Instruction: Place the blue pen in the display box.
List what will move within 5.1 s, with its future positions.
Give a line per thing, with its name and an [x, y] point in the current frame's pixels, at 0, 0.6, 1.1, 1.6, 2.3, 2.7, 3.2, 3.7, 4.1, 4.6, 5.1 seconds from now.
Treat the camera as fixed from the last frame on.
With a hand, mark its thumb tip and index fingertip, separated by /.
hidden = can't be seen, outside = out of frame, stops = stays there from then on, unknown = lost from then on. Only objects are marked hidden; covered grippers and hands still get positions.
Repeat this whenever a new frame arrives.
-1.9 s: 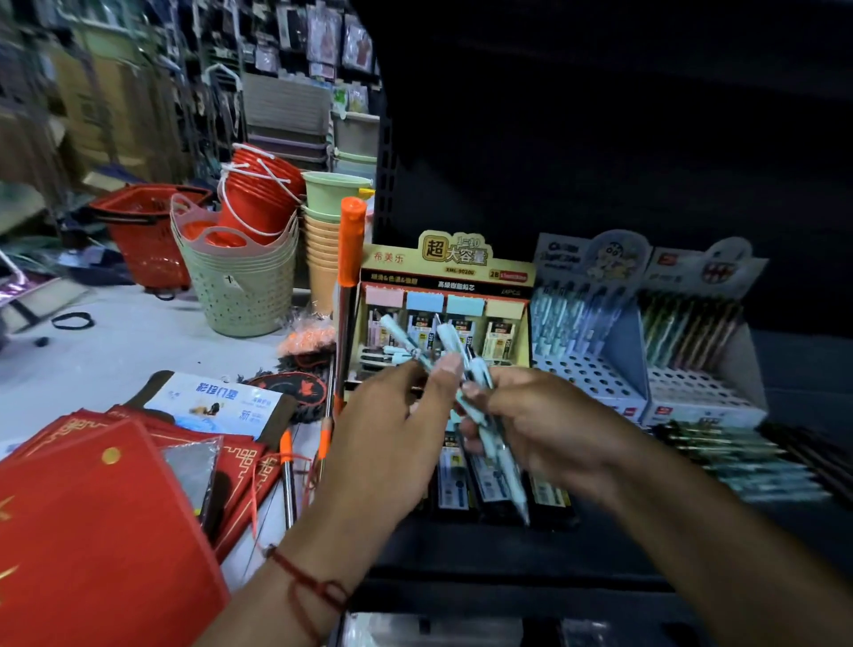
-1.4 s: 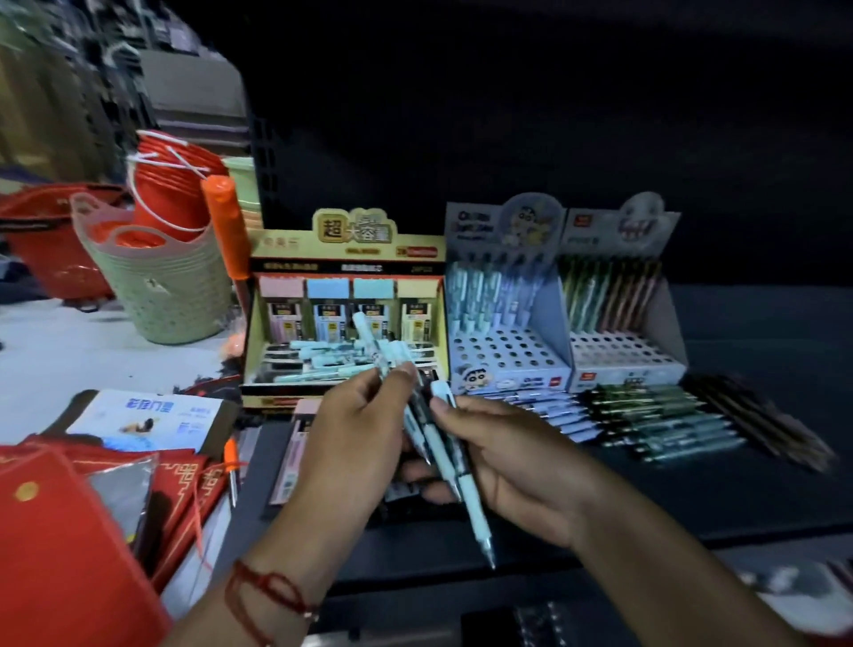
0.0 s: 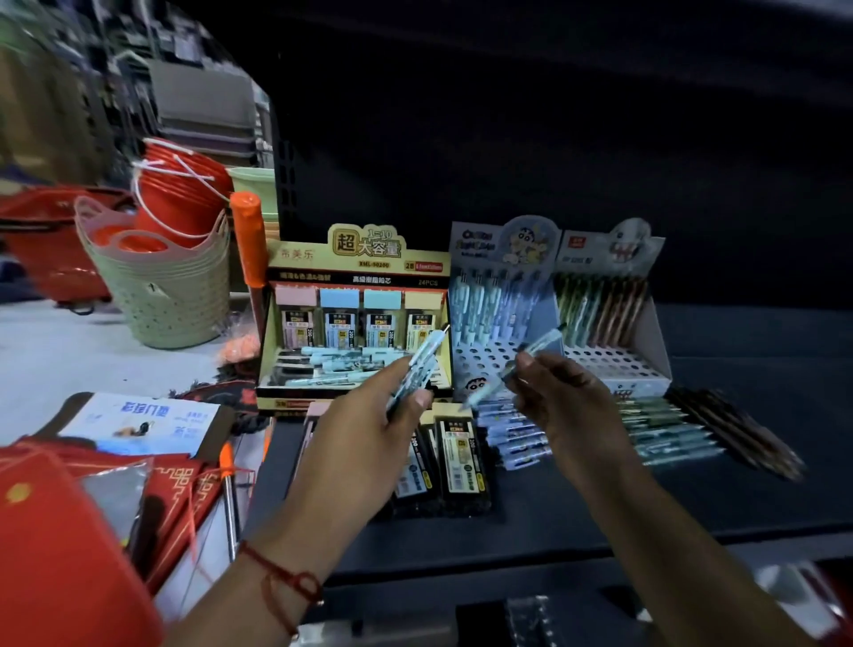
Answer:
light blue pen: [513, 367] [484, 315] [463, 309] stops
light blue pen: [424, 363] [393, 347] [398, 352] [417, 361] [465, 382] [514, 347] [496, 319] [475, 323] [478, 314] stops
light blue pen: [414, 370] [387, 352] [392, 358] [411, 350] [445, 372] [432, 379] [413, 370] [417, 372] [422, 374] [453, 383] [473, 380]
left hand: [426, 388]/[415, 342] [383, 392]/[377, 328] [386, 395]/[375, 328] [408, 388]/[406, 330] [433, 400]/[446, 357] [422, 398]/[436, 375] [394, 389]/[399, 355] [399, 392]/[404, 356] [400, 395]/[408, 357] [439, 410]/[457, 379] [460, 419]/[468, 376]
right hand: [518, 361]/[520, 366] [479, 315]/[488, 333] [461, 319]/[466, 338] [465, 348]/[453, 357] [464, 369]/[450, 382] [518, 334]/[516, 347] [499, 313]/[514, 343] [479, 315]/[488, 339] [486, 317]/[490, 339] [448, 391]/[437, 403] [469, 370]/[462, 392]

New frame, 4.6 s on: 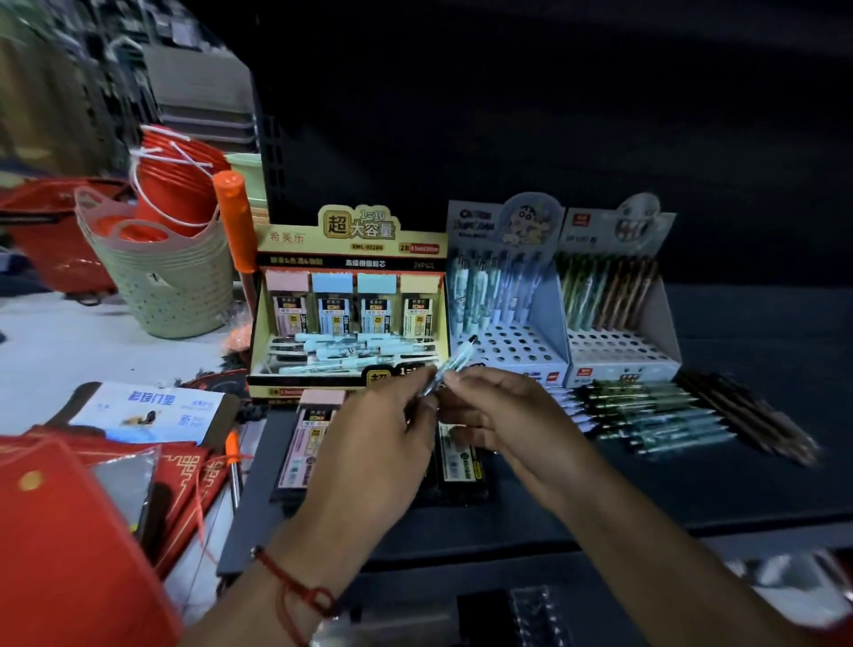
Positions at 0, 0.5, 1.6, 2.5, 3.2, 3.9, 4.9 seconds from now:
light blue pen: [448, 368] [469, 366] [530, 297] [495, 301] hidden hidden hidden
left hand: [434, 397]/[452, 365] [455, 406]/[463, 362] [455, 421]/[439, 357] [437, 411]/[421, 349] [346, 430]/[332, 379] [348, 420]/[333, 357] [339, 384]/[345, 375]
right hand: [443, 377]/[432, 389] [465, 355]/[458, 378] [523, 288]/[527, 319] [495, 296]/[514, 325] [336, 349]/[333, 319] [342, 364]/[339, 341] [329, 330]/[334, 303]

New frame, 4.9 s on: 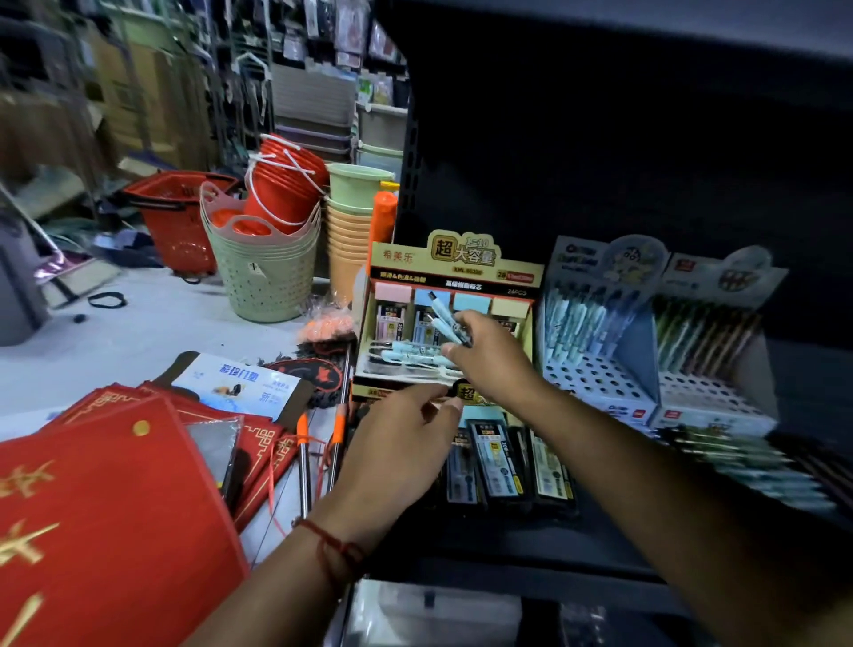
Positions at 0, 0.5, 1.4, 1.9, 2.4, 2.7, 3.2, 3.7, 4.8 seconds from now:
light blue pen: hidden hidden hidden [483, 351] [634, 375] [619, 341] [567, 339] [559, 333] [559, 333]
light blue pen: [448, 320] [448, 316] [371, 401] [423, 399] [496, 373] [513, 380] [495, 372] [511, 365] [641, 340]
light blue pen: [445, 327] [443, 328] [367, 375] [416, 367] [495, 368] [511, 375] [496, 367] [504, 365] [527, 365]
light blue pen: [449, 334] [403, 343] [348, 355] [400, 349] [489, 349] [506, 359] [490, 351] [499, 355] [520, 371]
left hand: [461, 391]/[458, 383] [433, 350]/[436, 357] [378, 353]/[391, 363] [438, 369]/[439, 360] [514, 369]/[517, 372] [530, 373]/[535, 375] [513, 365]/[522, 367] [522, 370]/[528, 372] [529, 382]/[536, 385]
right hand: [441, 341]/[445, 317] [440, 339]/[438, 314] [418, 374]/[412, 371] [469, 340]/[469, 318] [638, 367]/[636, 379] [627, 336]/[631, 354] [562, 332]/[578, 353] [575, 334]/[572, 334] [637, 341]/[628, 349]

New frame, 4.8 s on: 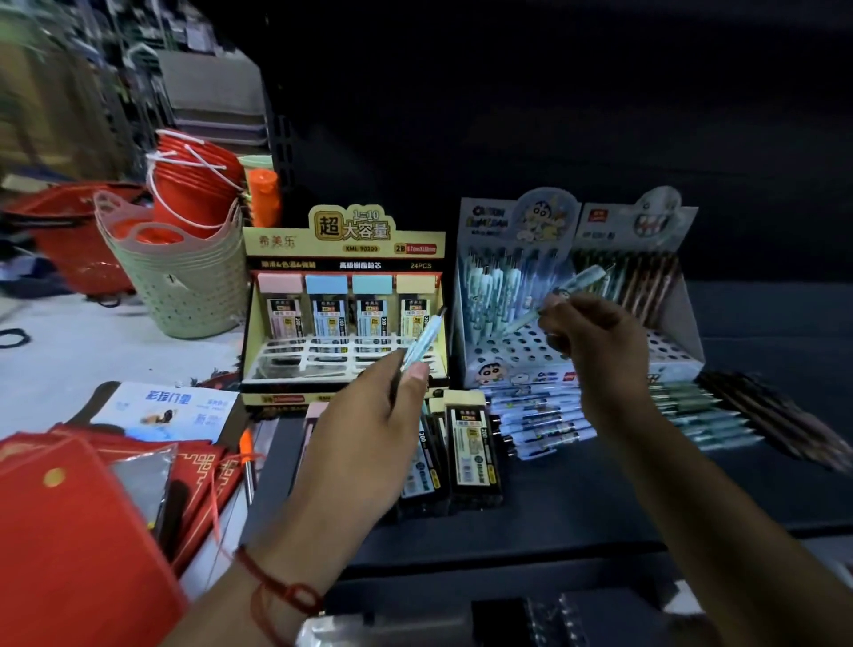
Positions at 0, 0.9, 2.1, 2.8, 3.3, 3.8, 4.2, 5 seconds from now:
light blue pen: [553, 299] [505, 294] [495, 306] stops
light blue pen: [421, 344] [436, 378] [484, 355] [555, 313] [531, 312] [521, 304] stops
light blue pen: [414, 352] [427, 376] [447, 370] [472, 396] [464, 398] [480, 410] [475, 403] [461, 364]
left hand: [422, 363]/[438, 365] [440, 387]/[435, 321] [442, 389]/[443, 330] [448, 417]/[463, 374] [440, 419]/[457, 377] [463, 435]/[478, 392] [454, 425]/[468, 385] [445, 390]/[446, 339]
right hand: [551, 300]/[544, 311] [509, 297]/[529, 323] [485, 347]/[472, 350] [564, 295]/[564, 328] [534, 302]/[541, 329] [518, 297]/[537, 329] [513, 294]/[523, 325] [443, 376]/[446, 389]

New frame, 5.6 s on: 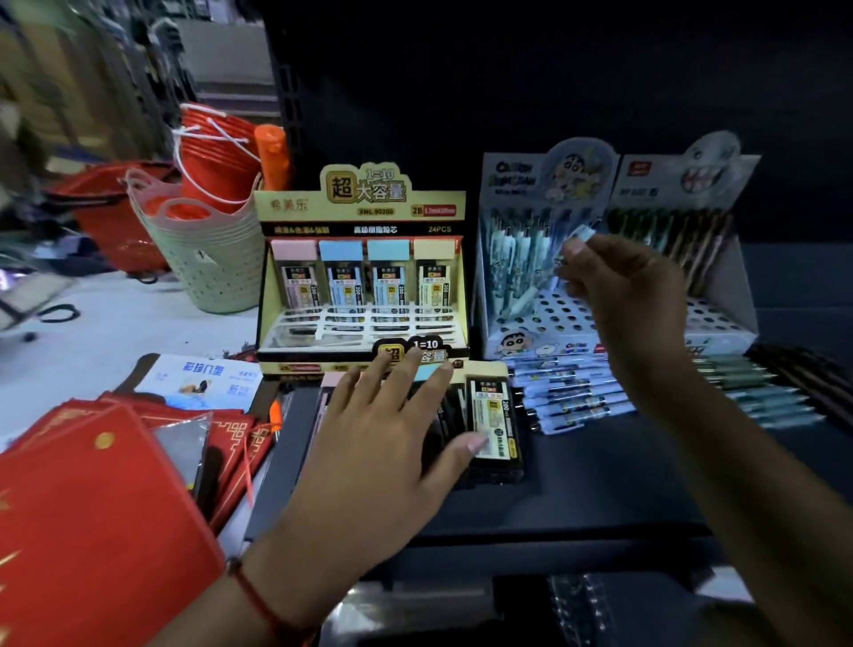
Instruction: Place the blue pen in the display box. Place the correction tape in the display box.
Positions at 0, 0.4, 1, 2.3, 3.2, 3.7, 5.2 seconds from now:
light blue pen: [546, 273] [522, 282] [506, 282] [498, 275] [498, 275] hidden hidden
yellow-capped black refill case: [492, 415] [492, 415] [492, 415] [479, 403] [429, 395] [468, 375] [433, 281]
yellow-capped black refill case: hidden hidden hidden hidden [406, 404] [400, 394] [386, 364]
yellow-capped black refill case: hidden hidden hidden hidden [385, 410] [380, 399] [393, 372]
left hand: [479, 431]/[453, 349] [466, 433]/[448, 358] [461, 430]/[443, 365] [440, 455]/[432, 433] [413, 355]/[457, 366] [399, 357]/[423, 379] [402, 377]/[395, 313]
right hand: [571, 246]/[562, 249] [524, 260]/[524, 268] [505, 266]/[508, 266] [466, 431]/[487, 394] [404, 420]/[433, 284] [487, 323]/[482, 298] [452, 251]/[432, 231]

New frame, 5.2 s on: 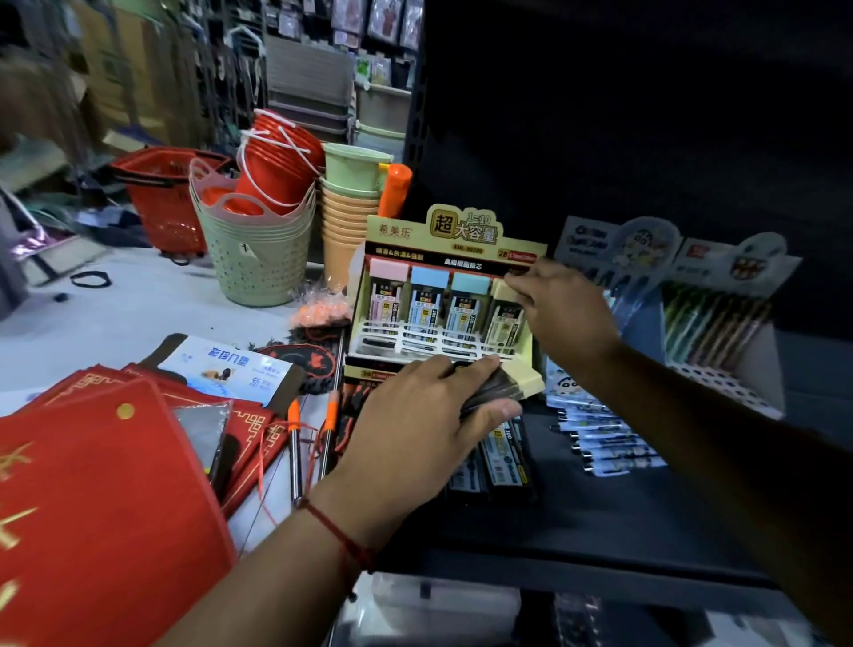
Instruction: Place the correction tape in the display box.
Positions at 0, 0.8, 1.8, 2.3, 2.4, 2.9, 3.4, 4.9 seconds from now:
yellow-capped black refill case: [490, 387] [496, 383] [577, 359] [531, 313] [523, 313] [509, 319] [504, 317] [532, 325]
yellow-capped black refill case: [496, 395] [491, 393] [515, 408] [502, 404] [503, 403] [502, 402] [500, 400] [546, 407]
left hand: [515, 401]/[495, 343] [514, 389]/[501, 388] [540, 419]/[511, 374] [517, 425]/[506, 380] [518, 424]/[506, 377] [515, 421]/[504, 375] [515, 419]/[505, 375] [540, 405]/[533, 382]
right hand: [528, 294]/[511, 274] [539, 379]/[508, 352] [623, 358]/[618, 351] [549, 292]/[541, 273] [538, 292]/[529, 271] [514, 294]/[503, 277] [506, 288]/[489, 271] [560, 400]/[555, 390]

